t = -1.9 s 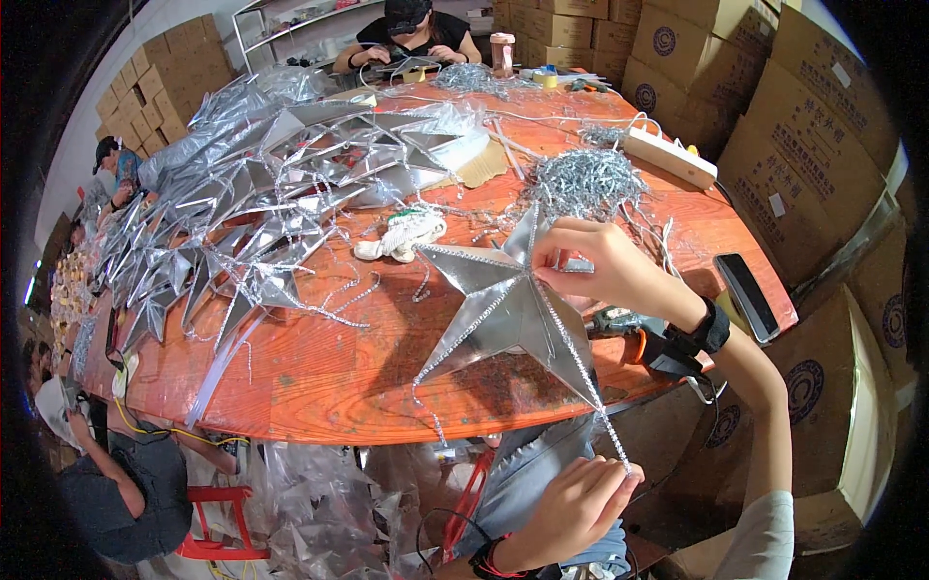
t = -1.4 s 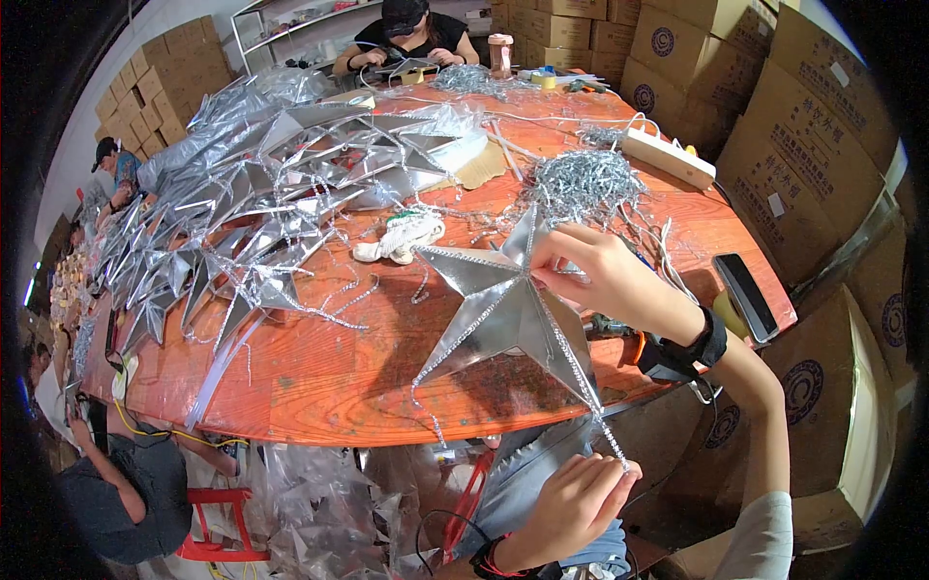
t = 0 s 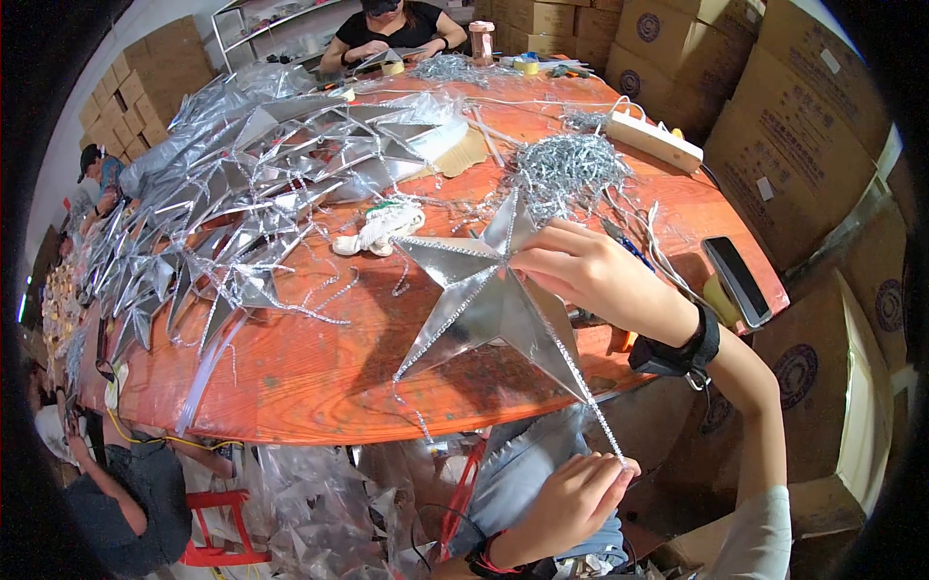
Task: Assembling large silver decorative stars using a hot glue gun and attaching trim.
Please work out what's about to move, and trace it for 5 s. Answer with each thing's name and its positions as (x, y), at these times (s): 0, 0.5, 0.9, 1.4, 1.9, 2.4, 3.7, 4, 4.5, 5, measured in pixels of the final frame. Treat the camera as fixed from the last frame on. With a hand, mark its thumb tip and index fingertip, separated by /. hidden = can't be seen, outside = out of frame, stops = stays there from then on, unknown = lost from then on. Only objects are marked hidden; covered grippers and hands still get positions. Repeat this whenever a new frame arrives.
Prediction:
large silver star: (498, 284) (498, 284) (498, 284) (498, 284) (498, 284) (505, 275) (199, 145) (199, 145) hidden hidden
silver trim strip: (572, 364) (569, 363) (564, 365) (561, 359) (544, 337) (544, 337) hidden hidden hidden hidden
left hand: (626, 478)/(627, 473) (616, 476)/(618, 472) (604, 480)/(610, 476) (579, 472)/(588, 465) (460, 486)/(467, 459) (462, 360)/(426, 264) (205, 170)/(160, 135) (154, 255)/(116, 221) (318, 539)/(303, 528) (384, 529)/(383, 529)
right hand: (540, 288)/(524, 262) (534, 284)/(525, 264) (533, 288)/(527, 268) (531, 284)/(524, 264) (649, 358)/(657, 349) (636, 415)/(636, 407) (613, 414)/(605, 396) (597, 425)/(593, 425) (468, 451)/(445, 456) (402, 398)/(388, 396)

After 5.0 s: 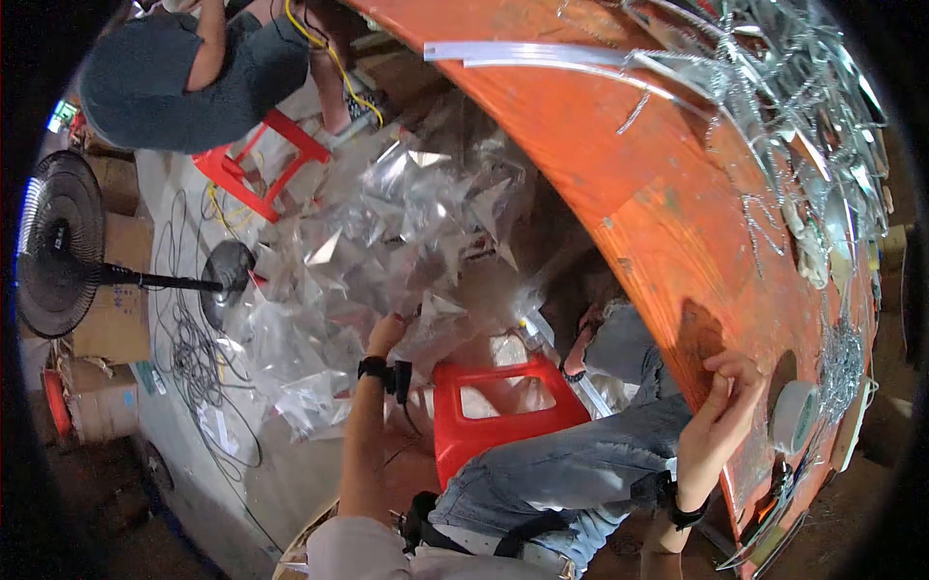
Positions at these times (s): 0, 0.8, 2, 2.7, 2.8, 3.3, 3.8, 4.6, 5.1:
large silver star: hidden hidden hidden (374, 315) (363, 323) (377, 151) (825, 390) (795, 384) (796, 391)
left hand: (398, 324)/(394, 321) (421, 353)/(398, 349) (457, 342)/(454, 346) (379, 342)/(379, 355) (365, 353)/(367, 367) (341, 401)/(361, 376) (775, 424)/(767, 415) (769, 359)/(736, 378) (766, 367)/(731, 386)
right hand: (712, 379)/(717, 370) (733, 405)/(736, 402) (725, 381)/(735, 383) (685, 386)/(688, 392) (679, 394)/(682, 399) (688, 497)/(702, 499) (719, 534)/(729, 536) (759, 524)/(748, 526) (764, 523)/(766, 514)

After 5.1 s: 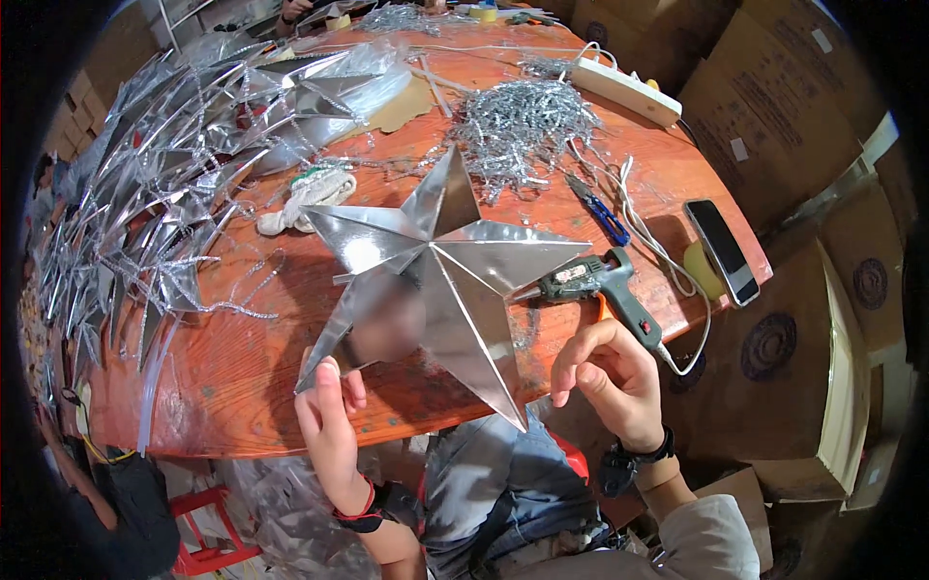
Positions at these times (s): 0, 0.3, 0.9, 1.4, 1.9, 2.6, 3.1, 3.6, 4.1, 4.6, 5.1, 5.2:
dark green hot glue gun: (599, 281) (599, 281) (599, 281) (650, 285) (704, 280) (585, 246) (629, 297) (644, 337) (668, 395) (681, 410) (627, 340) (606, 312)
left hand: (322, 363)/(344, 394) (349, 356)/(372, 411) (354, 357)/(376, 400) (363, 365)/(337, 323) (373, 362)/(347, 316) (369, 366)/(346, 325) (356, 363)/(344, 325) (354, 363)/(346, 326) (351, 366)/(342, 334) (351, 365)/(343, 338) stops
right hand: (580, 373)/(573, 362) (605, 373)/(601, 384) (659, 294)/(663, 297) (666, 314)/(684, 284) (679, 326)/(676, 299) (587, 298)/(592, 269) (621, 340)/(632, 297) (636, 378)/(646, 343) (659, 420)/(674, 379) (673, 437)/(687, 394) (633, 376)/(644, 338) (620, 345)/(630, 311)

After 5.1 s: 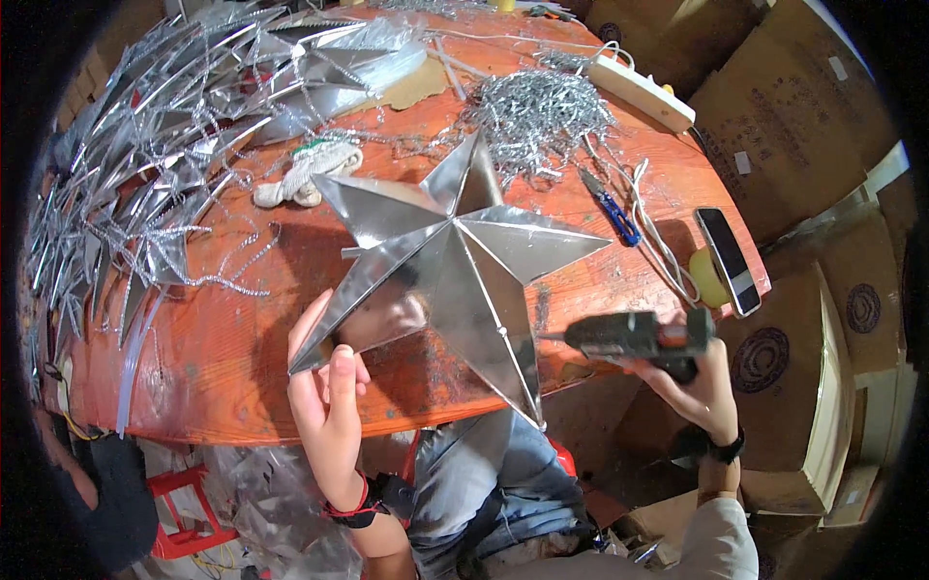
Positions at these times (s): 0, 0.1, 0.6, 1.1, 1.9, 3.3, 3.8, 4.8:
large silver star: (450, 246) (452, 243) (470, 234) (456, 242) (455, 237) (447, 247) stops
dark green hot glue gun: (639, 338) (620, 308) (620, 289) stops
silver trim strip: hidden hidden hidden hidden outside (630, 488) (540, 368) (523, 356)
left hand: (343, 346)/(342, 325) (344, 345)/(344, 321) (348, 346)/(342, 310) (356, 342)/(340, 298) (355, 335)/(340, 297) (607, 490)/(610, 480) (563, 511)/(564, 512) (584, 494)/(585, 490)
right hand: (639, 375)/(652, 337) (628, 342)/(640, 308) (685, 231)/(691, 229) (534, 169)/(543, 158) outside (648, 497)/(641, 473) (531, 224)/(526, 210) (495, 223)/(476, 202)

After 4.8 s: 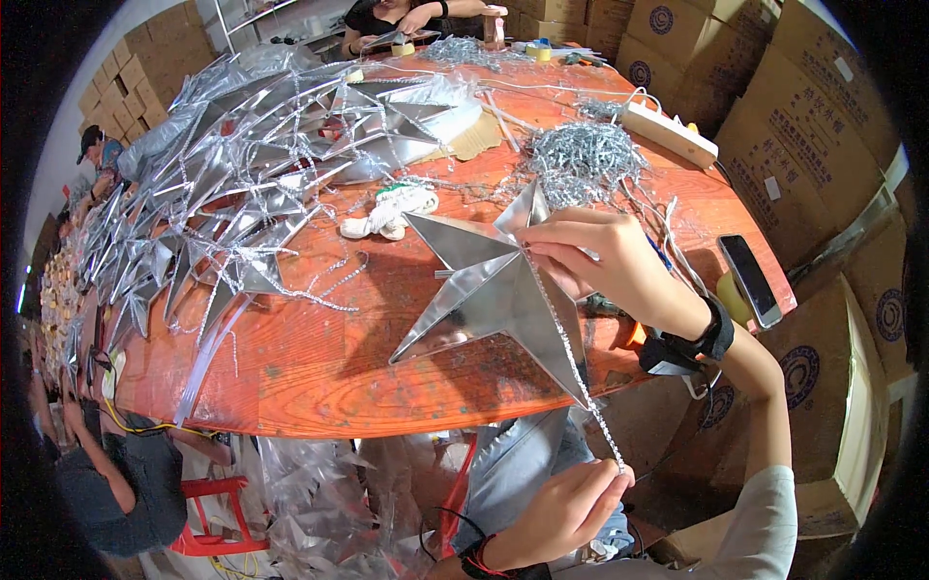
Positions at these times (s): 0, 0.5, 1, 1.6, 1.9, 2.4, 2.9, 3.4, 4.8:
dark green hot glue gun: (614, 313) (614, 313) (614, 313) (614, 313) (614, 313) (614, 313) (614, 313) (642, 300) (644, 245)
silver trim strip: (572, 357) (571, 357) (570, 361) (560, 334) (482, 345) (491, 324) stops
left hand: (623, 483)/(624, 480) (619, 487)/(621, 485) (600, 489)/(606, 487) (514, 483)/(513, 468) (462, 470)/(458, 462) (512, 494)/(528, 477) (317, 371)/(344, 370) (355, 334)/(370, 331) (348, 336)/(366, 335)
right hand: (549, 254)/(533, 238) (556, 270)/(531, 245) (555, 271)/(530, 247) (612, 262)/(604, 231) (638, 397)/(634, 327) (690, 315)/(695, 316) (671, 310)/(677, 322) (654, 352)/(674, 320) (649, 297)/(651, 278)

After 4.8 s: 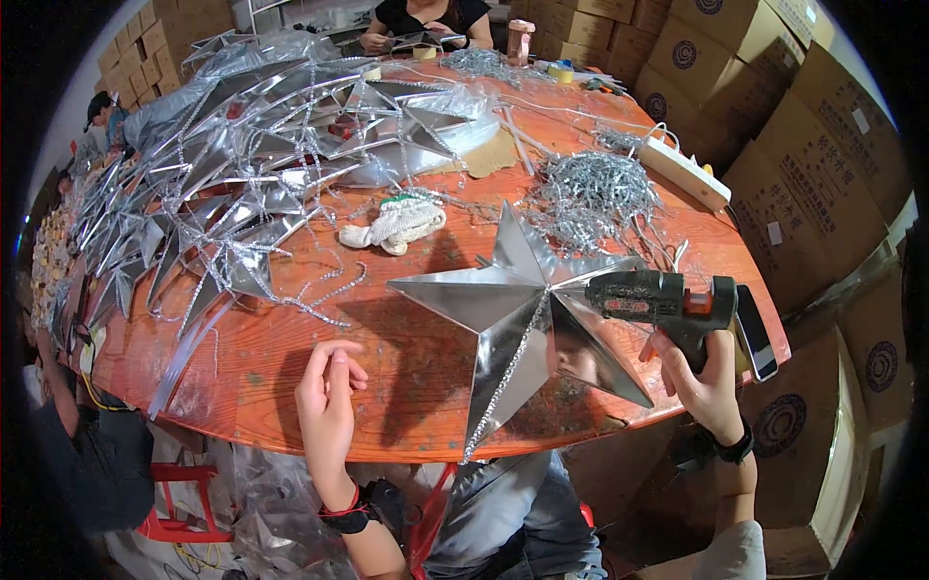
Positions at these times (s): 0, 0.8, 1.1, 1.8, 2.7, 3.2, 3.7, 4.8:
dark green hot glue gun: (665, 302) (706, 355) (682, 370) (684, 377) (705, 453) (699, 391) (652, 360) (652, 360)
left hand: (339, 353)/(357, 353) (489, 426)/(429, 385) (444, 402)/(382, 355) (439, 405)/(394, 361) (423, 403)/(391, 360) (428, 399)/(400, 357) (415, 388)/(384, 349) (406, 373)/(381, 339)
right hand: (655, 346)/(659, 327) (681, 393)/(694, 360) (669, 399)/(682, 378) (679, 408)/(702, 360) (692, 483)/(710, 443) (694, 423)/(706, 395) (707, 324)/(717, 313) (682, 129)/(680, 113)

